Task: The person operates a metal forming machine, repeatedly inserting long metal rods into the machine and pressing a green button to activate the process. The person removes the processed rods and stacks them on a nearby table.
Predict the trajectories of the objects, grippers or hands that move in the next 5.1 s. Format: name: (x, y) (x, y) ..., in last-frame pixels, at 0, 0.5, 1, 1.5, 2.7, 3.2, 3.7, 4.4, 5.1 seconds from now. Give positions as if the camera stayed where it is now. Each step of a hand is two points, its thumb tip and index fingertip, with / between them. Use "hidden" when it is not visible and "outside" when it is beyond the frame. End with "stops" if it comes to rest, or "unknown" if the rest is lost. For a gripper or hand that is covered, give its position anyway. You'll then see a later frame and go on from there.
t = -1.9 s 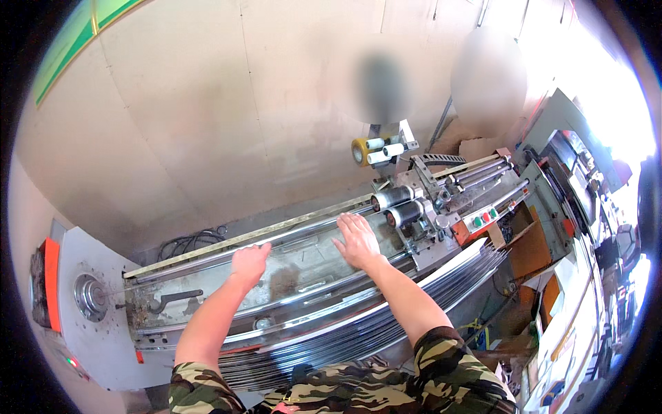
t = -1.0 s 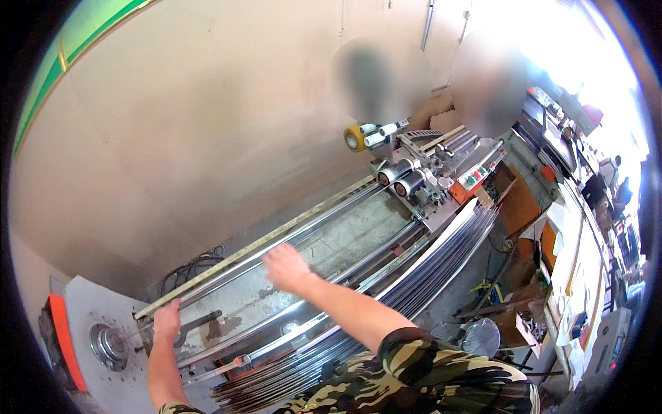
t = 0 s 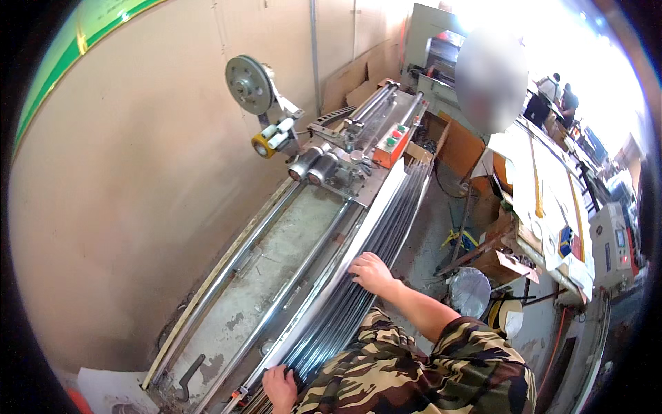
long thin metal rod: (333, 302) (348, 291) (442, 195) (481, 149) (545, 138) hidden hidden hidden hidden
bundle of dark metal rods: hidden hidden (526, 136) (526, 136) (523, 141) (523, 94) (493, 44) (430, 158) (392, 272)
left hand: (291, 372)/(284, 367) (320, 338)/(312, 330) (430, 231)/(426, 229) (444, 192)/(440, 191) (475, 101)/(479, 104) (475, 36)/(478, 38) (459, 72)/(449, 50) (422, 219)/(411, 211) (345, 333)/(332, 327)
right hand: (354, 281)/(351, 271) (331, 321)/(328, 317) (434, 207)/(432, 207) (491, 146)/(491, 146) (547, 161)/(546, 157) (552, 106)/(552, 104) (521, 39)/(521, 43) (426, 116)/(428, 119) (418, 185)/(415, 188)

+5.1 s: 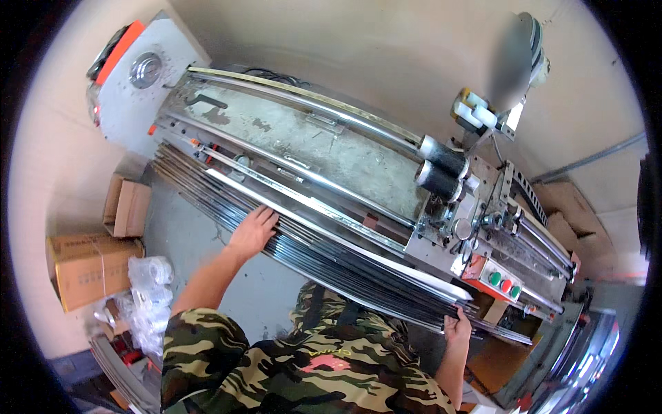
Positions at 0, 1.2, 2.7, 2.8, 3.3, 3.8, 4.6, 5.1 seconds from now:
long thin metal rod: hidden (432, 255) (368, 246) (366, 244) (366, 247) (363, 246) (364, 254) (365, 266)
strip of clear tape: hidden hidden (468, 128) (468, 130) (448, 134) (437, 124) (451, 121) (455, 150)
left hand: (271, 230)/(274, 217) (356, 223)/(348, 216) (477, 137)/(473, 123) (475, 139)/(472, 129) (441, 136)/(439, 129) (412, 136)/(422, 116) (449, 121)/(447, 121) (442, 152)/(442, 155)
right hand: (460, 309)/(458, 306) (548, 276)/(532, 238) (381, 257)/(384, 258) (376, 257)/(379, 258) (376, 261)/(378, 260) (374, 260)/(376, 261) (368, 265)/(369, 265) (372, 275)/(375, 275)

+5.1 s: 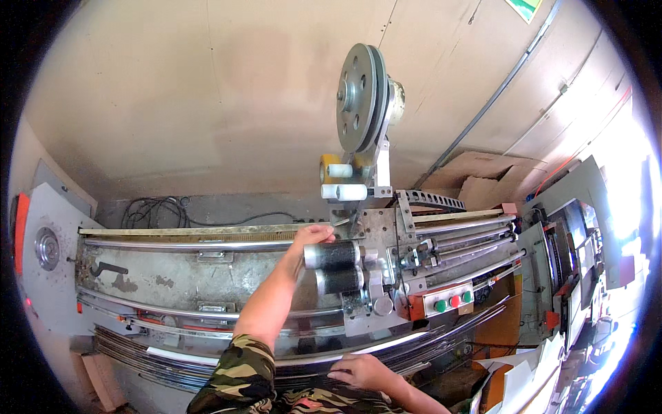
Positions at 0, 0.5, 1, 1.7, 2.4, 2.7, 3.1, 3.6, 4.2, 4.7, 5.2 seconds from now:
long thin metal rod: (321, 372) (356, 354) (372, 282) (354, 253) (377, 248) (377, 252) (377, 251) (369, 254) (376, 258) (382, 252) (392, 248)
strip of clear tape: (339, 220) (316, 221) (353, 223) (357, 221) (349, 217) (355, 214) (354, 212) stops
left hand: (329, 228)/(331, 229) (303, 262)/(307, 264) (347, 251)/(342, 259) (333, 260)/(333, 252) (323, 255)/(322, 250) (333, 259)/(335, 248) (334, 258)/(331, 244) (337, 285)/(335, 254) (335, 274)/(335, 262) (336, 273)/(335, 256) (346, 276)/(347, 260)
right hand: (332, 376)/(334, 371) (361, 356)/(364, 353) (388, 283)/(390, 279) (366, 257)/(367, 252) (395, 276)/(415, 251) (448, 307)/(467, 291) (403, 253)/(407, 235) (379, 256)/(384, 250) (397, 305)/(404, 285) (434, 327)/(437, 312) (440, 323)/(439, 309)

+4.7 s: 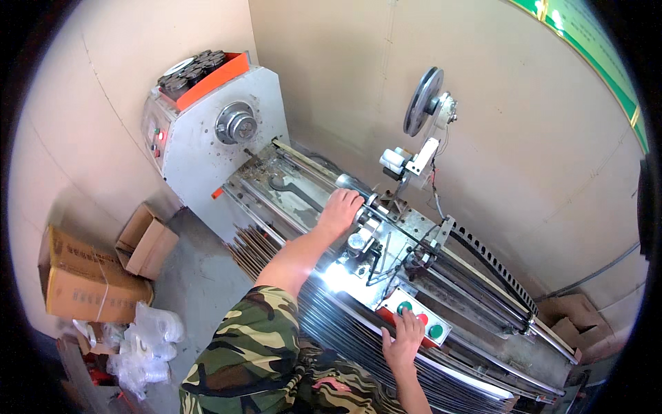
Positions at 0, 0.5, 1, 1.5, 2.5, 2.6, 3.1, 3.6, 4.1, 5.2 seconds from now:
long thin metal rod: (398, 229) (409, 236) (412, 234) (400, 235) (402, 234) (403, 234) (399, 232) (402, 232) (401, 230) (385, 218)
left hand: (355, 211)/(363, 200) (359, 216)/(366, 204) (354, 216)/(364, 202) (320, 187)/(325, 181) (331, 184)/(329, 185) (331, 184)/(329, 185) (333, 185)/(334, 184) (332, 186)/(335, 184) (333, 188)/(338, 185) (339, 189)/(341, 188)
right hand: (386, 331)/(398, 315) (395, 340)/(404, 320) (452, 283)/(476, 264) (444, 286)/(468, 266) (444, 282)/(469, 264) (444, 282)/(469, 264) (444, 280)/(468, 264) (438, 274)/(463, 261) (427, 257)/(451, 250) (431, 259)/(453, 251)

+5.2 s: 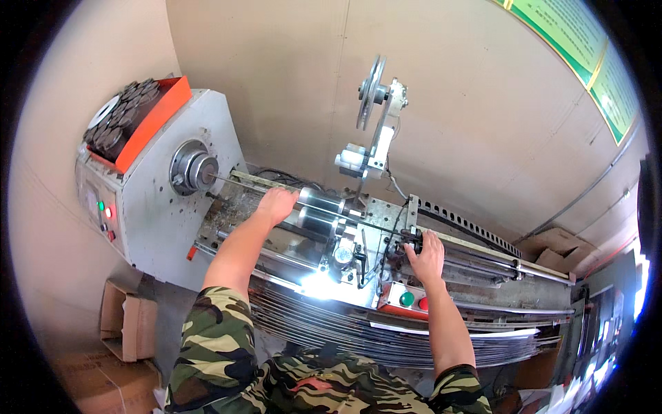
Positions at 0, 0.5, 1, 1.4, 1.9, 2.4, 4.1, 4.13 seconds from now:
long thin metal rod: (346, 217) (344, 217) (337, 216) (331, 212) (321, 211) stops
right hand: (407, 247)/(425, 233) (405, 247)/(423, 233) (404, 246)/(423, 233) (407, 246)/(424, 233) (408, 247)/(426, 234) (411, 246)/(428, 231) (351, 219)/(360, 210) (351, 219)/(361, 210)

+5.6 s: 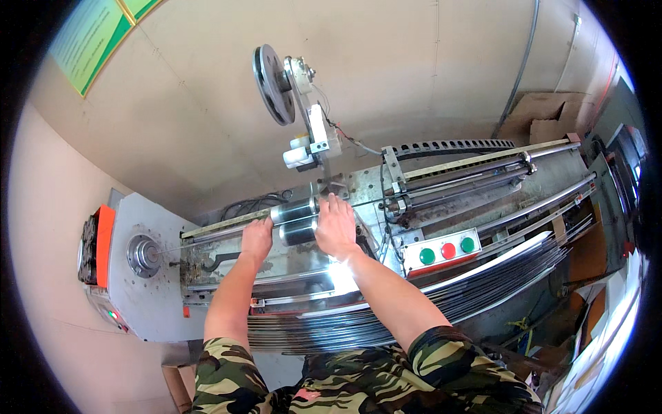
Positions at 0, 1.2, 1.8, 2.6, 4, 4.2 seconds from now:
long thin metal rod: (290, 223) (295, 222) (273, 227) (288, 223) stops
left hand: (268, 229)/(268, 225) (283, 229)/(286, 219) (288, 227)/(289, 218) (274, 229)/(277, 223) (280, 229)/(281, 224) (281, 229)/(283, 222)
right hand: (324, 218)/(324, 200) (338, 211)/(341, 197) (343, 209)/(346, 195) (333, 215)/(332, 198) stops

